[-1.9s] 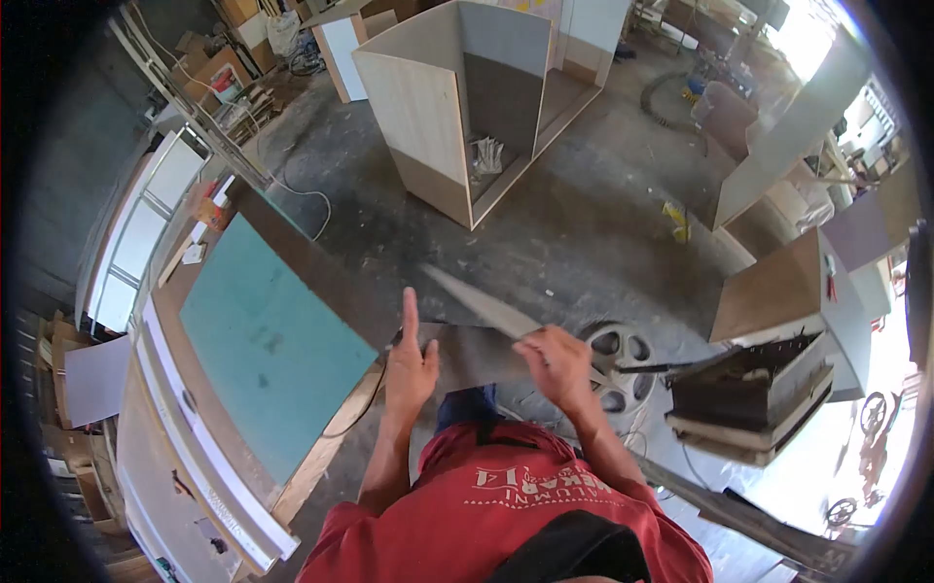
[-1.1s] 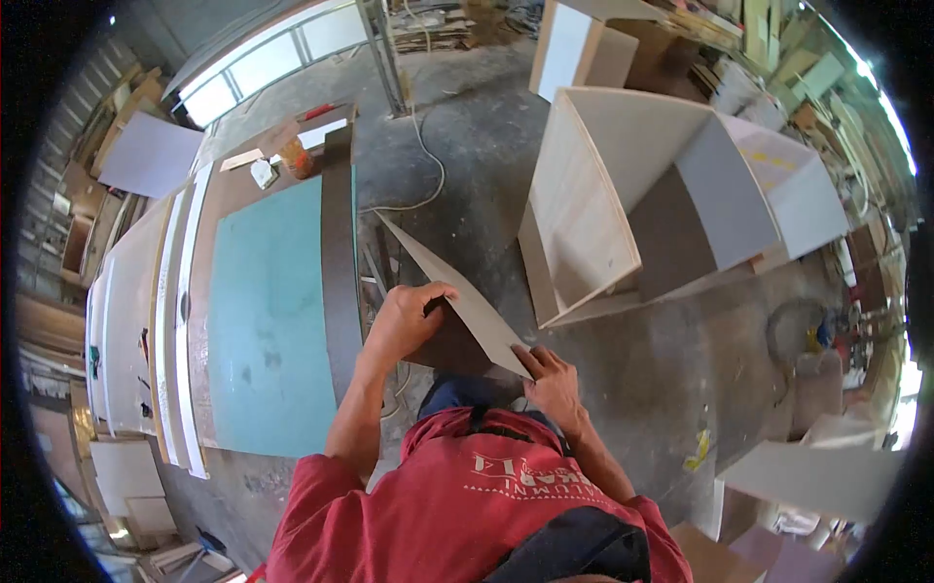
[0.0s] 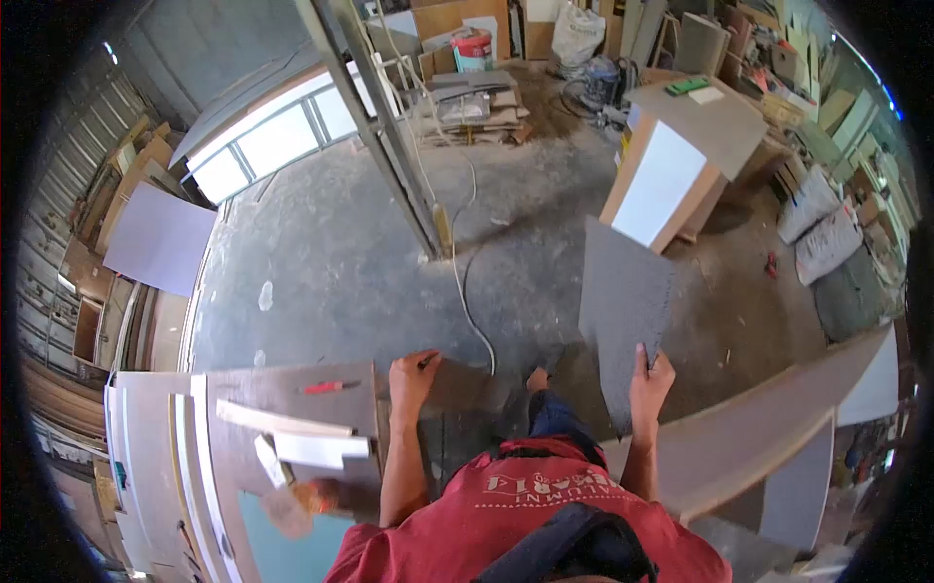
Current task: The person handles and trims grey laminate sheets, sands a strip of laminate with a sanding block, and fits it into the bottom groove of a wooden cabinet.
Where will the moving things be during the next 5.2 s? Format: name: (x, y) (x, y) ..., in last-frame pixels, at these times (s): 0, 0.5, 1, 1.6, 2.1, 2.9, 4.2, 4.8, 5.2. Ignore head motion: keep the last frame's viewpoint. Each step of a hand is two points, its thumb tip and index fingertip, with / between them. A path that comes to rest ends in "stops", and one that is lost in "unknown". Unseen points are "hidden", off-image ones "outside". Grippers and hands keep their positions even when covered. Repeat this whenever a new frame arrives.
long grey laminate strip: (461, 388) (457, 295) (470, 235) (483, 178) (547, 143) (541, 161) (520, 557) outside hidden
wide grey laminate sheet: (625, 313) (565, 187) (531, 83) (466, 49) (471, 71) hidden hidden hidden hidden
left hand: (438, 354)/(434, 350) (441, 308)/(439, 311) (442, 237)/(446, 239) (494, 181)/(500, 182) (530, 155)/(538, 159) (610, 159)/(606, 168) (553, 518)/(547, 529) outside outside
right hand: (644, 346)/(643, 353) (586, 166)/(593, 170) (532, 59)/(539, 61) (477, 27)/(475, 25) (486, 122)/(485, 124) (529, 142)/(528, 153) (487, 508)/(495, 523) outside outside

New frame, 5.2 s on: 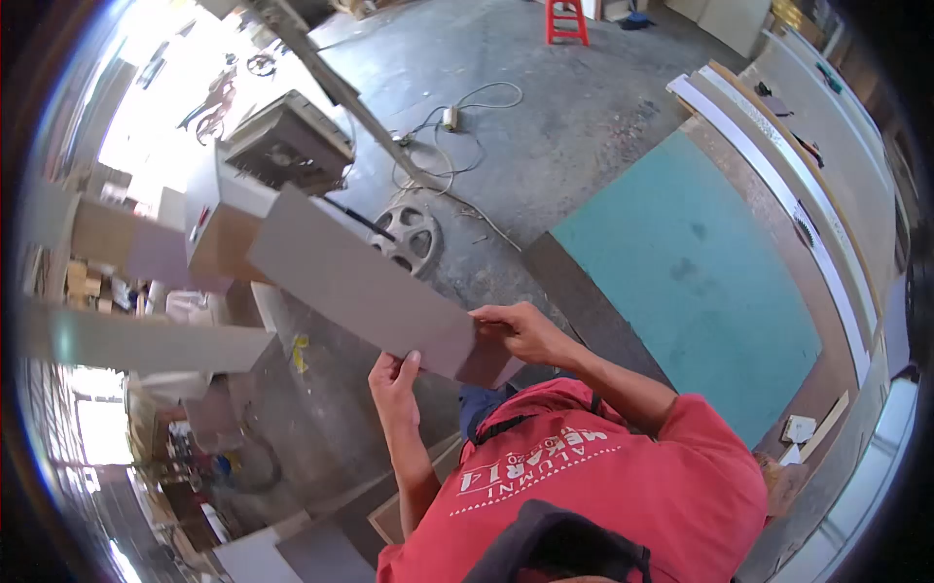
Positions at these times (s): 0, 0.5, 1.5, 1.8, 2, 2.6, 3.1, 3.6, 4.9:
long grey laminate strip: (379, 296) (387, 131) outside (630, 1) (669, 11) (735, 83) (739, 100) (760, 108) (713, 117)
white sanding block with maroon sandpaper: (798, 429) (798, 429) (798, 429) (798, 429) (798, 429) (798, 429) (805, 428) (813, 396) (602, 95)
left hand: (412, 348)/(411, 343) (356, 178)/(356, 178) (534, 3)/(538, 5) outside/(596, 1) outside (710, 48)/(710, 52) (727, 64)/(726, 67) (744, 74)/(743, 77) (699, 107)/(696, 112)
right hand: (494, 330)/(471, 313) (404, 186)/(402, 179) (566, 9)/(572, 17) (610, 11)/(611, 19) (647, 30)/(649, 37) (796, 312)/(793, 328) (800, 415)/(796, 438) (811, 372)/(802, 391) (605, 89)/(607, 105)

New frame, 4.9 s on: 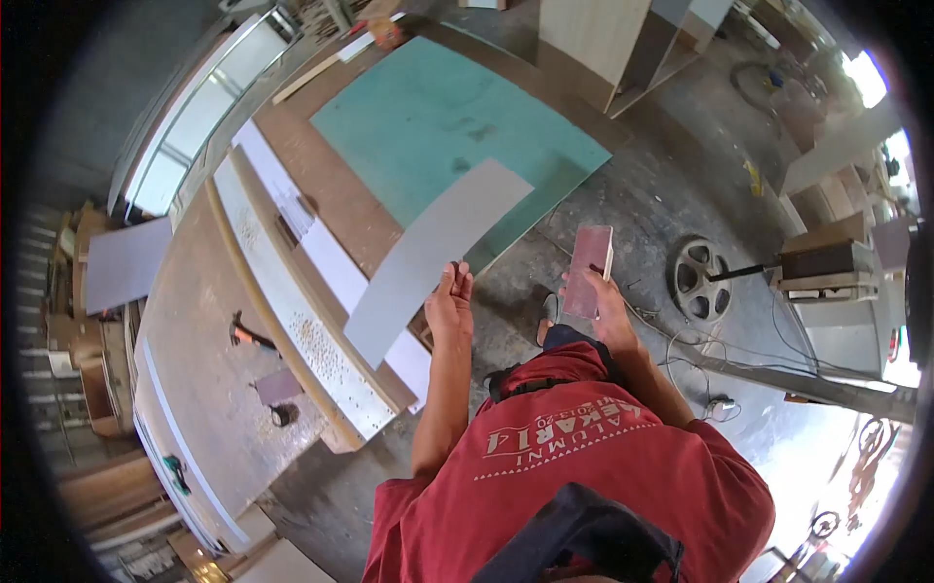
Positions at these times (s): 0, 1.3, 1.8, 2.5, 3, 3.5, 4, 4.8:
long grey laminate strip: (428, 251) (326, 543) (296, 546) (219, 477) (202, 452) (222, 463) (225, 473) (230, 455)
white sanding block with maroon sandpaper: (588, 271) (333, 529) (236, 485) (237, 461) (275, 538) (275, 545) (285, 541) (270, 508)
left hand: (445, 266)/(449, 265) (342, 557)/(336, 551) (297, 558)/(296, 553) (210, 485)/(211, 477) (173, 441)/(172, 430) (188, 452)/(189, 442) (231, 474)/(239, 472) (264, 486)/(266, 482)
right hand: (589, 269)/(579, 265) (304, 533)/(313, 526) (230, 485)/(239, 491) (232, 464)/(243, 448) (283, 547)/(276, 530) (282, 554)/(277, 538) (289, 548)/(289, 535) (269, 510)/(280, 500)

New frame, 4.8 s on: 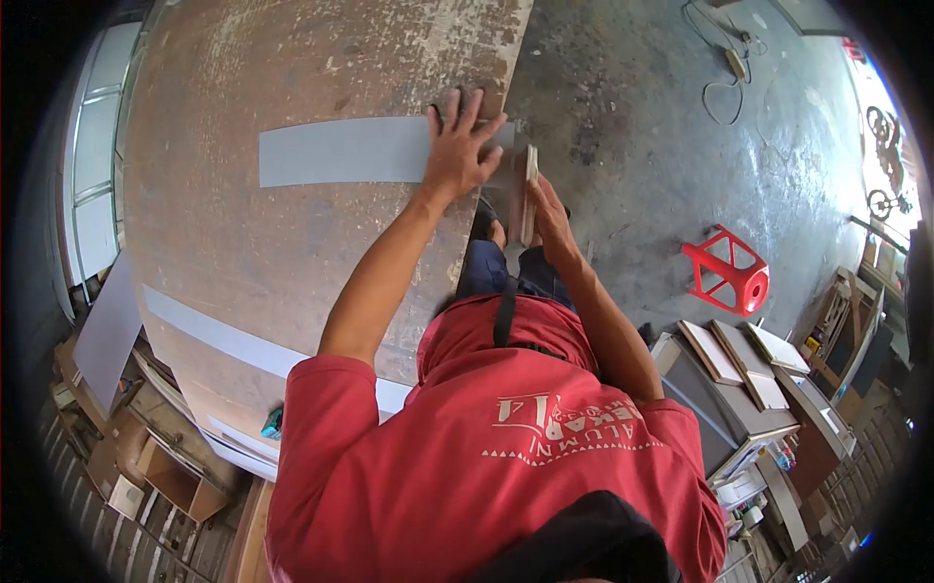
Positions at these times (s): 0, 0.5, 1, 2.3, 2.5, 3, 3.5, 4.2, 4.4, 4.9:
long grey laminate strip: (382, 150) (368, 81) (375, 118) (384, 156) (387, 154) (391, 153) stops
white sanding block with maroon sandpaper: (527, 194) (546, 218) (552, 202) (516, 140) (506, 204) (515, 159) (516, 185) (516, 180) (519, 151) (526, 199)
left hand: (494, 141)/(500, 111) outside (244, 169)/(244, 166) (490, 128)/(479, 91) stops
right hand: (538, 179)/(530, 164) (558, 209)/(541, 203) (570, 194)/(548, 188) (515, 134)/(533, 114) (505, 184)/(520, 162) (517, 147)/(526, 127) (520, 168)/(522, 150) (519, 168)/(523, 146) (519, 150)/(524, 132) (552, 178)/(522, 174)

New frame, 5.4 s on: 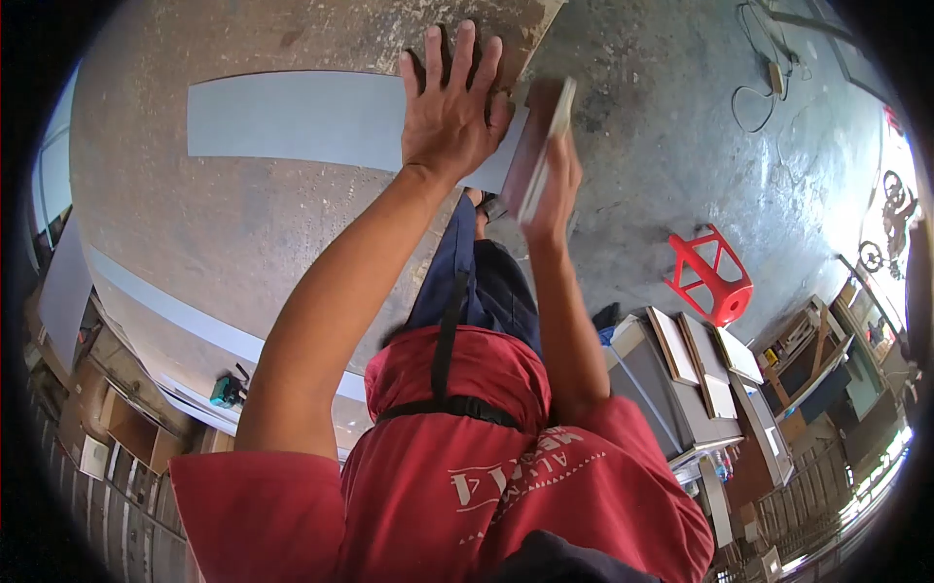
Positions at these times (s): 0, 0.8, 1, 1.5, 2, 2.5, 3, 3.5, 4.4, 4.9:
long grey laminate strip: (350, 118) (346, 115) (345, 116) (352, 118) (359, 120) (336, 121) (231, 197) (280, 232) (368, 177) (356, 162)
white sanding block with maroon sandpaper: (539, 150) (533, 155) (544, 114) (534, 193) (518, 185) (520, 213) (519, 477) (267, 539) (262, 258) (555, 14)
right hand: (552, 144)/(544, 119) (558, 118)/(551, 91) (555, 104)/(556, 75) (567, 178)/(528, 165) (522, 175)/(546, 148) (550, 202)/(514, 181) (656, 275)/(530, 215) (336, 344)/(284, 316) (314, 245)/(290, 211) (550, 16)/outside

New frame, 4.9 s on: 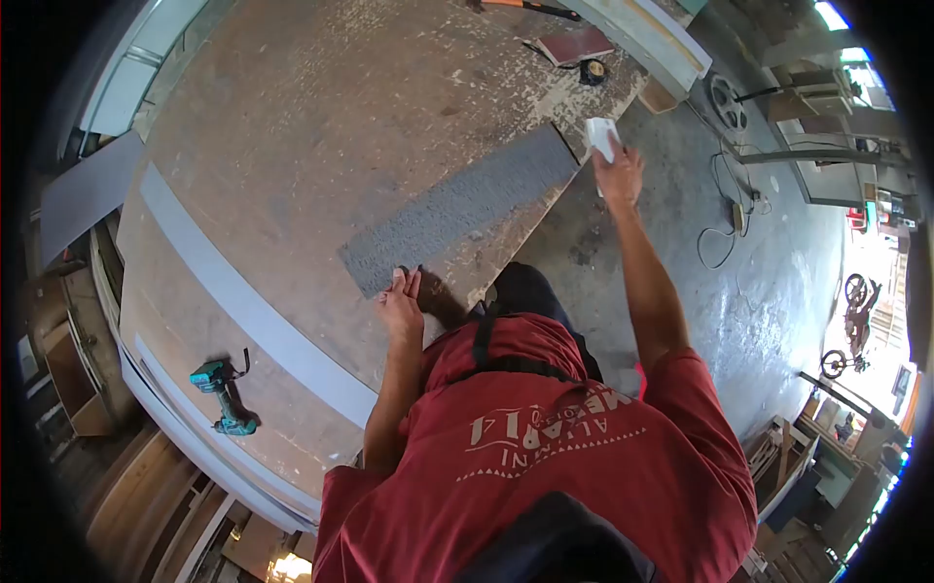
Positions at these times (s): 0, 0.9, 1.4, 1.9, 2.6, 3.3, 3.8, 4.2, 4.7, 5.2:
long grey laminate strip: (460, 207) (462, 190) (388, 147) (485, 168) (688, 160) (544, 108) (433, 140) (531, 201) (543, 214) (524, 227)
white sanding block with maroon sandpaper: (603, 149) (476, 193) (504, 180) (574, 296) (574, 296) (523, 192) (514, 174) (579, 222) (574, 272) (583, 212)
left hand: (396, 271)/(395, 275) (375, 280)/(381, 280) (331, 261)/(338, 259) (319, 329)/(344, 296) (587, 234)/(591, 227) (517, 237)/(511, 194) (418, 214)/(411, 174) (504, 220)/(510, 193) (529, 230)/(546, 197) (529, 234)/(542, 207)
right hand: (590, 154)/(605, 133) (470, 216)/(472, 182) (490, 189)/(507, 156) (592, 155)/(585, 125) (714, 212)/(697, 198) (599, 174)/(591, 186) (492, 196)/(502, 162) (562, 211)/(584, 194) (571, 262)/(572, 251) (568, 204)/(578, 190)

